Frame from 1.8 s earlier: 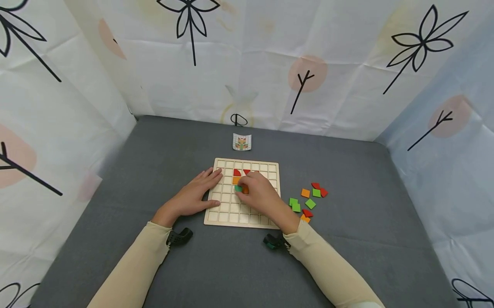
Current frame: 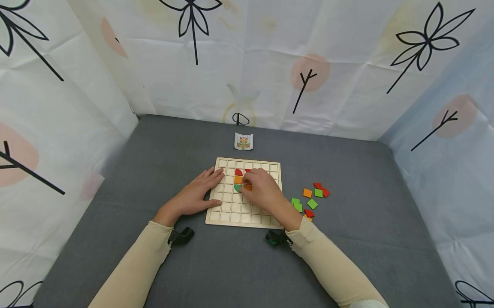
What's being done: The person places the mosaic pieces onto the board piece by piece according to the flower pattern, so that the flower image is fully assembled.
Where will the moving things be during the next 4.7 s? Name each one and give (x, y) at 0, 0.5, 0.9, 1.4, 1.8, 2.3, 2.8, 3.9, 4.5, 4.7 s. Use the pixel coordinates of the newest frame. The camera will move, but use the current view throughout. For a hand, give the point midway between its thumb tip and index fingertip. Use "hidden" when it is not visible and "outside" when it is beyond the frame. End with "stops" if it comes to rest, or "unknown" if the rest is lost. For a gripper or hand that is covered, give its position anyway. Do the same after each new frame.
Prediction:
right hand: (240, 187) (253, 184) (267, 179) (280, 179) (289, 182) (302, 190) (303, 198) (297, 212) stops

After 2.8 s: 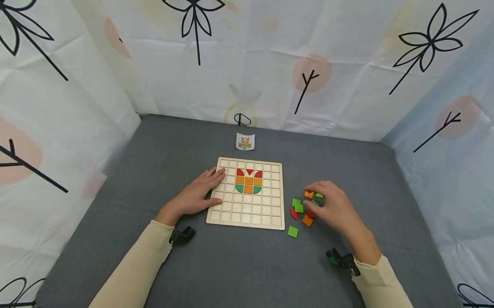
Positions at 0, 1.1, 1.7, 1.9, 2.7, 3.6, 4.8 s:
light green square tile: (299, 208) (299, 208) (299, 208) (299, 208) (292, 199) (275, 195) (252, 196)
right hand: (304, 199) (298, 212) (299, 212) (299, 211) (291, 203) (274, 198) (252, 199)

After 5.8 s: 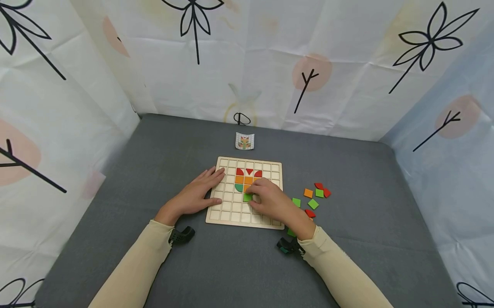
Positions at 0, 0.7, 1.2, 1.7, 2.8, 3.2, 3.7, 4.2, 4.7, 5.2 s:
right hand: (246, 200) (246, 200) (258, 197) (275, 192) (299, 199) (299, 206) (293, 216) stops

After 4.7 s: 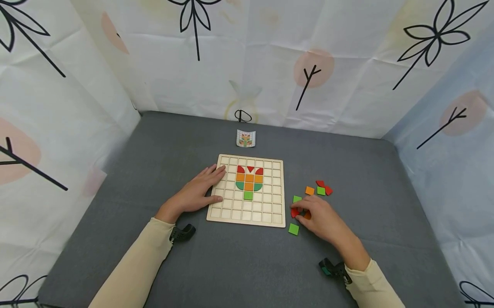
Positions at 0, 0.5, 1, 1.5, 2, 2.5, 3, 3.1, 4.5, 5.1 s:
red quarter-circle tile: (295, 212) (294, 213) (291, 207) (280, 200) (270, 195) (263, 194) (259, 196) stops
right hand: (294, 214) (293, 216) (289, 211) (279, 205) (269, 198) (262, 197) (257, 200) (256, 201) (266, 198) (285, 192)

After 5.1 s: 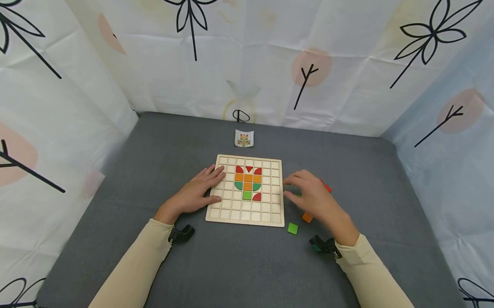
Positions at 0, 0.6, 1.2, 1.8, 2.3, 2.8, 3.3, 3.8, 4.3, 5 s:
light green square tile: (295, 198) (295, 198) (295, 198) (296, 199) (293, 194) (281, 193) (273, 192) (269, 195) (267, 197) (266, 197)
right hand: (284, 192) (296, 194) (296, 201) (296, 201) (292, 197) (280, 196) (273, 196) (268, 198) stops

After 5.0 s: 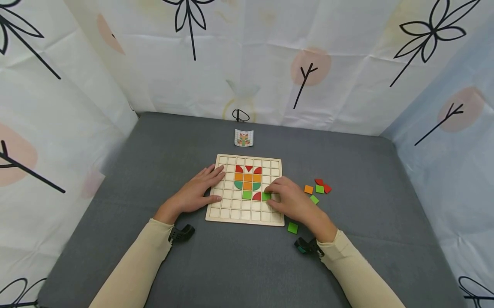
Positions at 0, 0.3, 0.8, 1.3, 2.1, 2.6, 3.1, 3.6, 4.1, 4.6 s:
red quarter-circle tile: hidden hidden hidden (310, 209) (310, 209) (310, 209) (309, 208) (310, 208) (310, 207) (302, 199)
right hand: (265, 200) (270, 199) (284, 196) (304, 189) (313, 203) (310, 209) (308, 210) (307, 212) (307, 211) (299, 203)

